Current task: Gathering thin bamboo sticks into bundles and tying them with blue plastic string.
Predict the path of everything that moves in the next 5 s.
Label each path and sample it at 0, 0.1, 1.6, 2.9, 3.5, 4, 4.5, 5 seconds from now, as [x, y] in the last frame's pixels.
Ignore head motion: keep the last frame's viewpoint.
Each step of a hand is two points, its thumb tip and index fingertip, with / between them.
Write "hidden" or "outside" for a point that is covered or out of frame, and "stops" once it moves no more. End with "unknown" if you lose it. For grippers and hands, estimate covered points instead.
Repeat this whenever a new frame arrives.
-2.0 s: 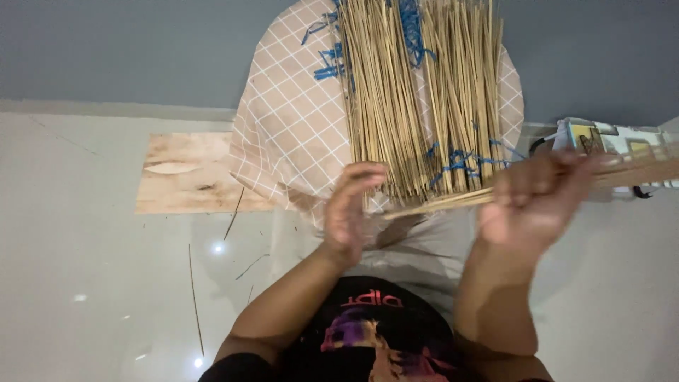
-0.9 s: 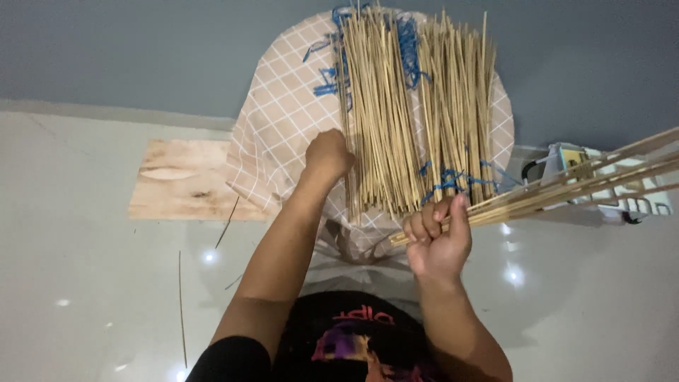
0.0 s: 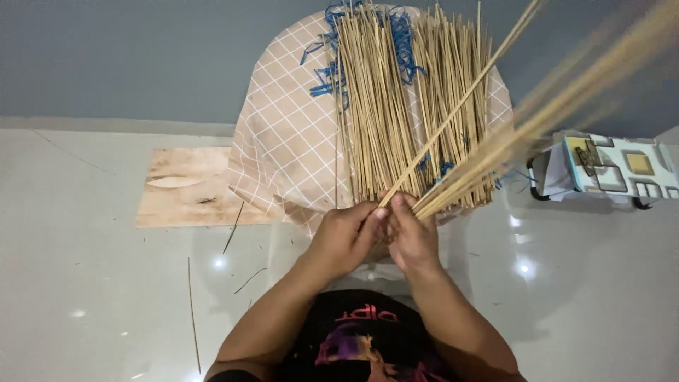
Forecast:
bundle of thin bamboo sticks: [525, 127] [524, 129] [566, 216] [522, 138] [222, 104] [224, 77] [199, 137] [225, 114]
left hand: [381, 214]/[388, 222] [379, 215]/[386, 216] [322, 183]/[322, 180] [399, 243]/[411, 209] [283, 140]/[298, 177] [295, 107]/[293, 134] [299, 192]/[298, 204] [314, 188]/[315, 210]
right hand: [399, 196]/[387, 195] [401, 199]/[393, 200] [547, 199]/[513, 206] [445, 185]/[420, 205] [313, 244]/[322, 202] [311, 254]/[310, 224] [327, 241]/[331, 235] [329, 231]/[323, 236]

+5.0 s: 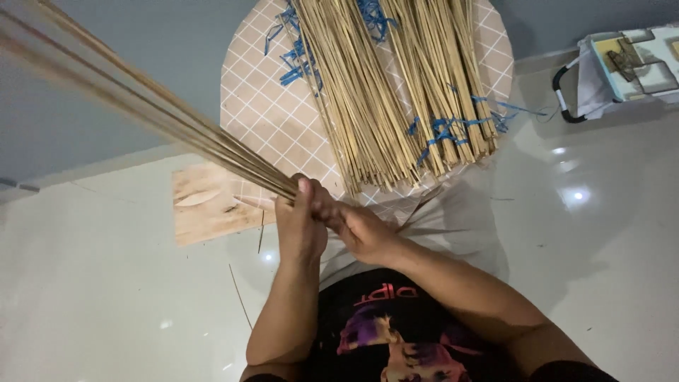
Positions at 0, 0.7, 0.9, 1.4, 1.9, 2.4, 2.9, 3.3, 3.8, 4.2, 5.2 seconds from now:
bundle of thin bamboo sticks: [186, 129] [241, 75] [167, 149] [169, 200] [180, 234] [176, 190] [167, 188] [154, 233] [159, 193] [182, 180] [290, 241]
left hand: [297, 180]/[306, 200] [300, 131]/[302, 157] [264, 156]/[289, 190] [274, 181]/[289, 216] [292, 203]/[329, 225] [309, 211]/[332, 229] [290, 188]/[293, 221] [290, 210]/[303, 242] [282, 236]/[284, 257] [376, 256]/[387, 225] [291, 246]/[291, 251]
right hand: [326, 219]/[323, 224] [324, 261]/[314, 237] [331, 223]/[333, 185] [336, 227]/[339, 214] [356, 196]/[332, 185] [331, 237]/[338, 243] [342, 236]/[359, 238] [356, 215]/[341, 215] [337, 269]/[348, 278] [359, 254]/[348, 236] [312, 82]/[311, 82]

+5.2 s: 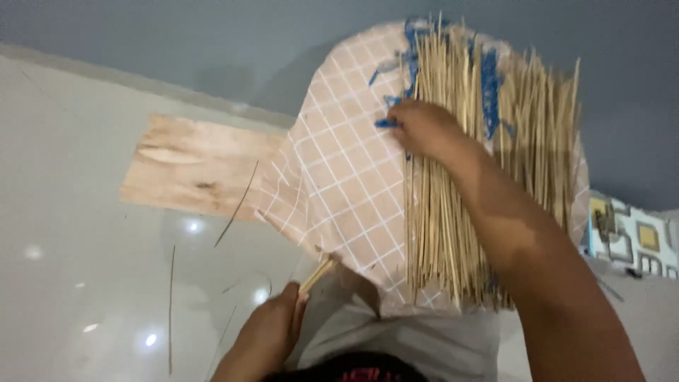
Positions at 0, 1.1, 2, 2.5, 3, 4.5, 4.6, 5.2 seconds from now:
bundle of thin bamboo sticks: [302, 292] [329, 299] [375, 298] [392, 252] [430, 218] [472, 303] [460, 289] [370, 350]
blue plastic string: [386, 123] [465, 37] [516, 116] [492, 152] [463, 203] hidden [484, 254] [445, 294]
left hand: [305, 301]/[297, 303] [332, 308]/[325, 314] [382, 308]/[375, 313] [402, 243]/[404, 262] [454, 189]/[465, 200] [484, 315]/[481, 321] [476, 298]/[462, 307] [460, 347]/[450, 309]
right hand: [397, 133]/[393, 131] [563, 15]/[548, 14] [534, 91]/[535, 76] [507, 118]/[509, 112] [473, 177]/[475, 168] [449, 296]/[443, 309] [477, 266]/[465, 263] [454, 303]/[455, 269]

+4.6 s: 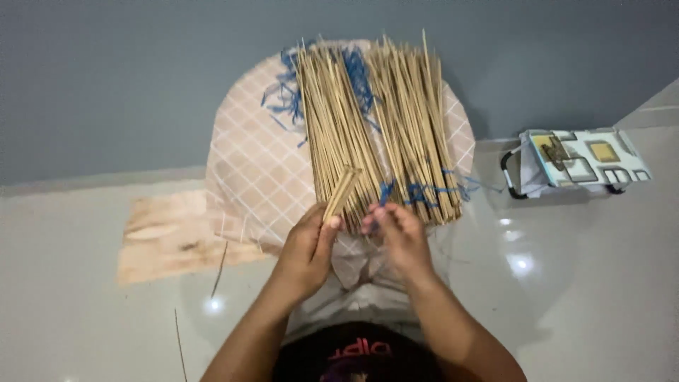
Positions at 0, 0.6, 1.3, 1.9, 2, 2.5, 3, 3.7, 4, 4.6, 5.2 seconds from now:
bundle of thin bamboo sticks: [331, 214] [310, 300] [305, 304] [270, 316] [265, 320] [241, 344] [253, 318] [248, 329] [249, 308] [285, 206] [354, 205]
blue plastic string: [383, 197] [360, 238] [362, 236] [371, 262] [370, 264] [353, 298] [371, 298] [346, 282] [364, 297] [388, 286] [405, 256]
left hand: [338, 214]/[345, 231] [361, 265]/[356, 244] [360, 267]/[354, 228] [357, 265]/[370, 242] [357, 267]/[371, 245] [334, 286]/[339, 258] [353, 302]/[369, 267] [335, 290]/[332, 294] [351, 287]/[353, 287] [383, 274]/[389, 270] [395, 278]/[394, 260]
right hand: [379, 208]/[373, 210] [379, 247]/[375, 220] [383, 246]/[376, 249] [381, 272]/[372, 270] [391, 276]/[381, 274] [361, 277]/[355, 274] [403, 295]/[367, 277] [359, 283]/[357, 292] [364, 296]/[370, 304] [382, 288]/[385, 301] [403, 265]/[398, 271]

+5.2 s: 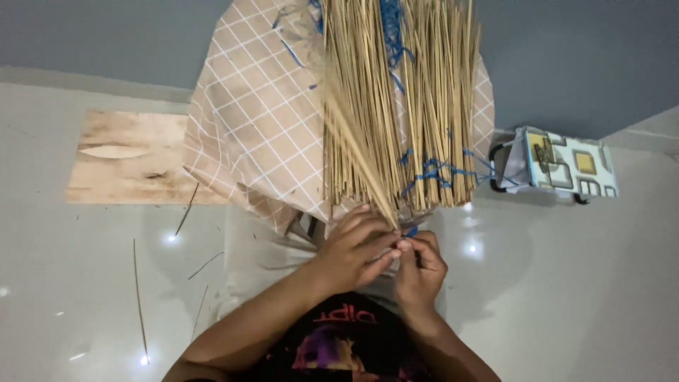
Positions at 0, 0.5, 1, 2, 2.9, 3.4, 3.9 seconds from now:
bundle of thin bamboo sticks: [366, 170] [366, 173] [361, 174] [355, 180] [356, 168] [350, 161] [356, 162]
blue plastic string: [410, 232] [396, 220] [374, 225] [370, 253] [372, 241] [367, 228] [370, 232]
left hand: [397, 253]/[400, 235] [381, 233]/[385, 225] [366, 228]/[366, 222] [368, 251]/[356, 232] [365, 237]/[375, 232] [335, 220]/[348, 212] [355, 236]/[361, 233]
right hand: [403, 240]/[396, 245] [404, 252]/[387, 224] [379, 229]/[388, 217] [371, 252]/[372, 246] [381, 235]/[376, 228] [397, 232]/[392, 229] [386, 235]/[384, 226]

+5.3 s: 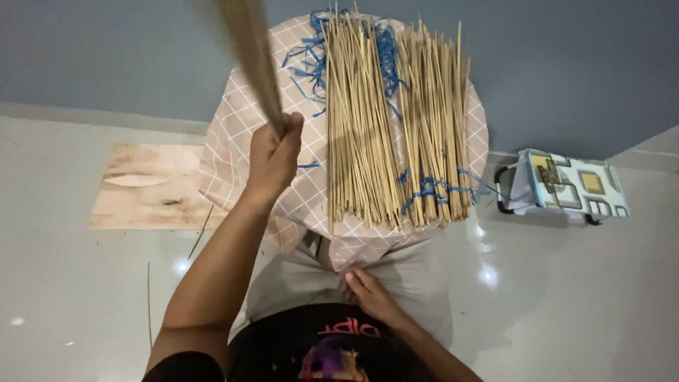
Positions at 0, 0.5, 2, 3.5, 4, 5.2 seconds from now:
bundle of thin bamboo sticks: [265, 90] [283, 98] [440, 134] stops
blue plastic string: [306, 166] [308, 166] [440, 182] stops
small bunch of bamboo sticks: hidden hidden [331, 129] [307, 96] [335, 75] [427, 117]
left hand: [297, 122]/[299, 148] [300, 116]/[300, 145] [318, 174]/[326, 175] [305, 163]/[310, 166] [315, 176]/[317, 181] [362, 210]/[364, 221]
right hand: [351, 275]/[340, 275] [348, 273]/[342, 272] [453, 195]/[457, 201] [399, 247]/[396, 254] [390, 254]/[383, 261] [379, 189]/[372, 182]

